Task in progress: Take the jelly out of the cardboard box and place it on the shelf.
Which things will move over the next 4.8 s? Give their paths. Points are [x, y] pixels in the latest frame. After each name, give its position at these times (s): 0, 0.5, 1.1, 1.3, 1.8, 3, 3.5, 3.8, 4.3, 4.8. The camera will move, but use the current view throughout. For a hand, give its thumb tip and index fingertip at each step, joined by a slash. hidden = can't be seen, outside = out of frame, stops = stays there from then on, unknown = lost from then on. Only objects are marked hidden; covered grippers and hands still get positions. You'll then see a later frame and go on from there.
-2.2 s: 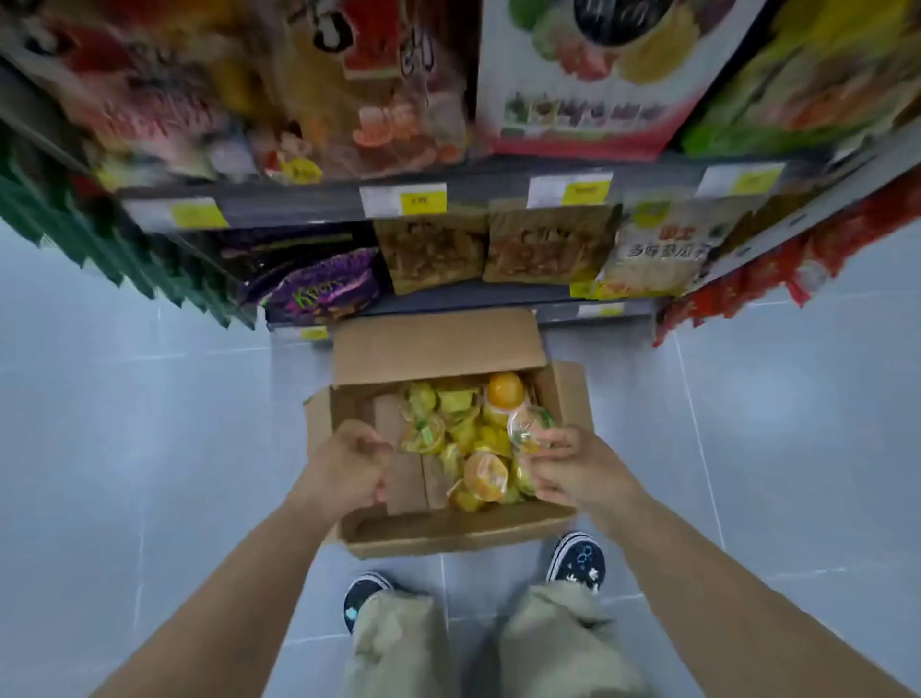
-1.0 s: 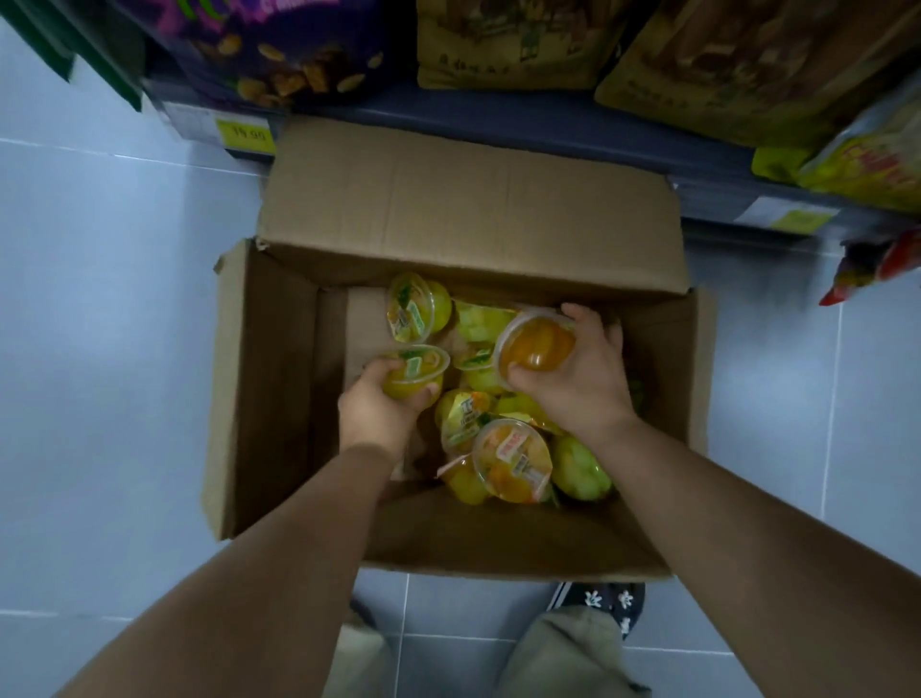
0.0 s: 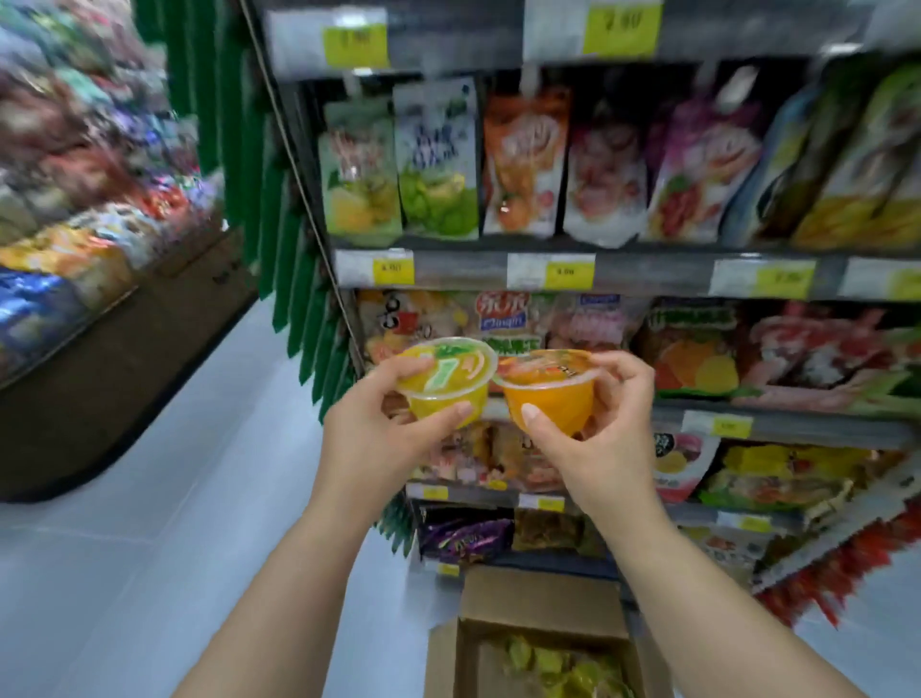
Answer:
yellow jelly cup with green label: [448, 381] [412, 26] outside outside outside stops
orange jelly cup: [548, 390] [597, 31] outside outside outside stops
orange fruit jelly cup: outside outside outside outside outside outside outside outside [566, 671] [590, 496]
yellow fruit jelly cup: [611, 696] [611, 696] [611, 696] [611, 696] [611, 696] [611, 696] [611, 696] [604, 689] [602, 656] [669, 507]
left hand: [465, 412]/[439, 367] [437, 41]/outside outside outside outside outside outside outside [577, 694]/[559, 646] [624, 530]/[587, 482]
right hand: [520, 407]/[587, 358] [549, 97]/outside outside outside outside outside outside/[613, 687] outside/[611, 663] [589, 678]/[610, 631] [636, 535]/[655, 493]

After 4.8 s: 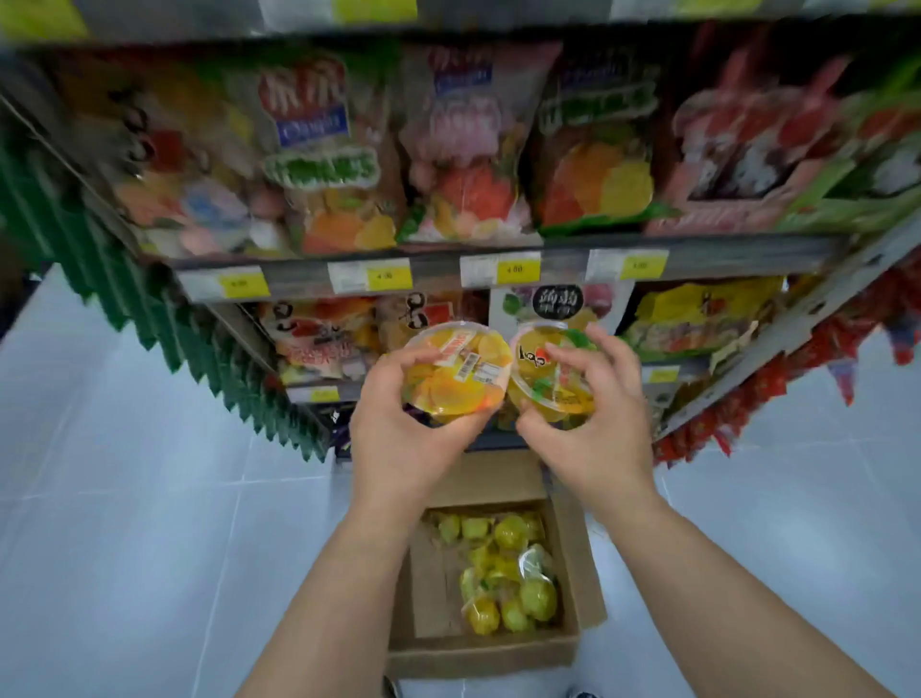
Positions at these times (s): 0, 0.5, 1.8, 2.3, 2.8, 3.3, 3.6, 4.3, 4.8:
amber fruit jelly cup: [482, 615] [482, 615] [482, 615] [482, 615] [482, 615] [482, 615] [482, 615] [483, 617] [474, 552]
green fruit jelly cup: [538, 597] [538, 597] [538, 597] [538, 597] [538, 597] [538, 597] [538, 597] [528, 591] [523, 547]

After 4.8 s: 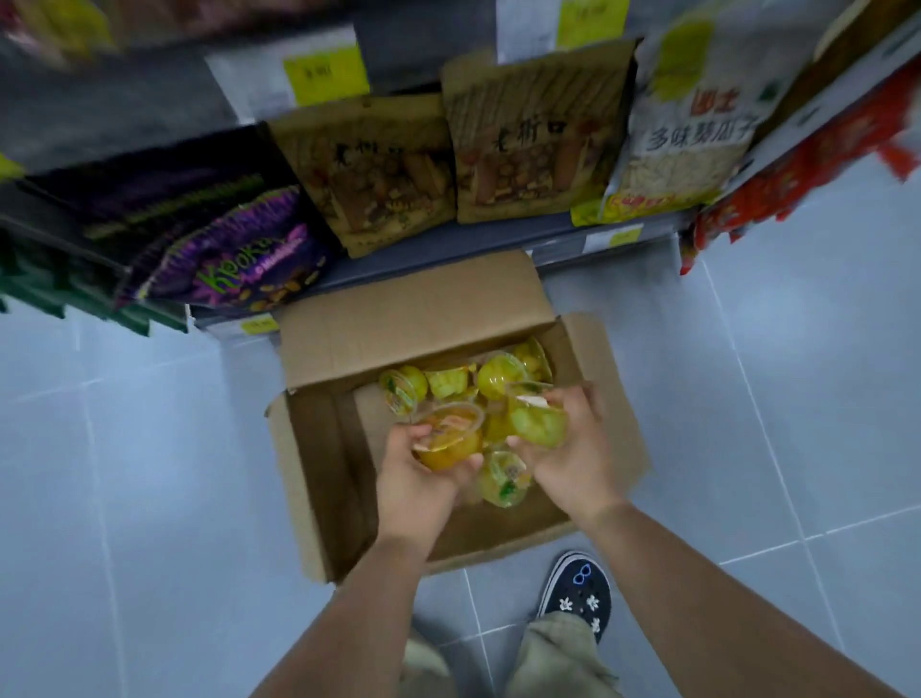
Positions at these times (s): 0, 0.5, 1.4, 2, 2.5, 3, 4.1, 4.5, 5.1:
yellow jelly cup with green label: [454, 453] [454, 453] [454, 453] [454, 453] [454, 453] [454, 453] [454, 453] [460, 446] [432, 436]
yellow jelly cup with green label: [541, 413] [541, 413] [541, 413] [541, 413] [541, 413] [541, 413] [541, 413] [530, 413] [521, 407]

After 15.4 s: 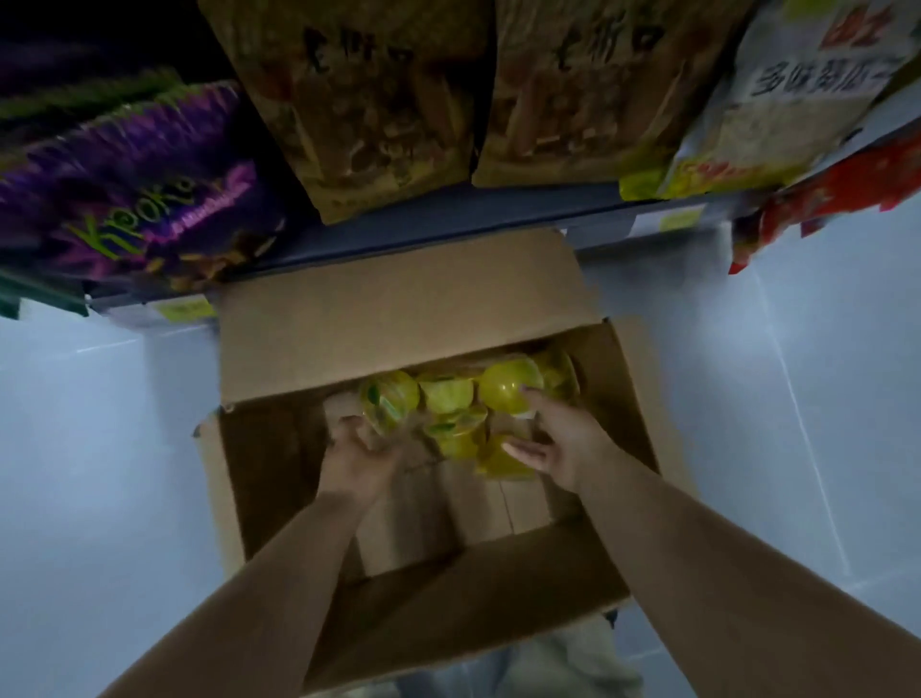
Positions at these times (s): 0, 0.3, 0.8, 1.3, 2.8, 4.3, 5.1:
yellow jelly cup with green label: [390, 399] [389, 396] [371, 421] hidden hidden hidden hidden
yellow-green jelly cup: [509, 386] [503, 388] [507, 409] hidden hidden hidden hidden
left hand: [411, 436]/[367, 421] [412, 376]/[364, 395] [387, 414]/[359, 405] unknown
right hand: [509, 390]/[521, 403] [493, 353]/[504, 377] [474, 412]/[514, 390] unknown

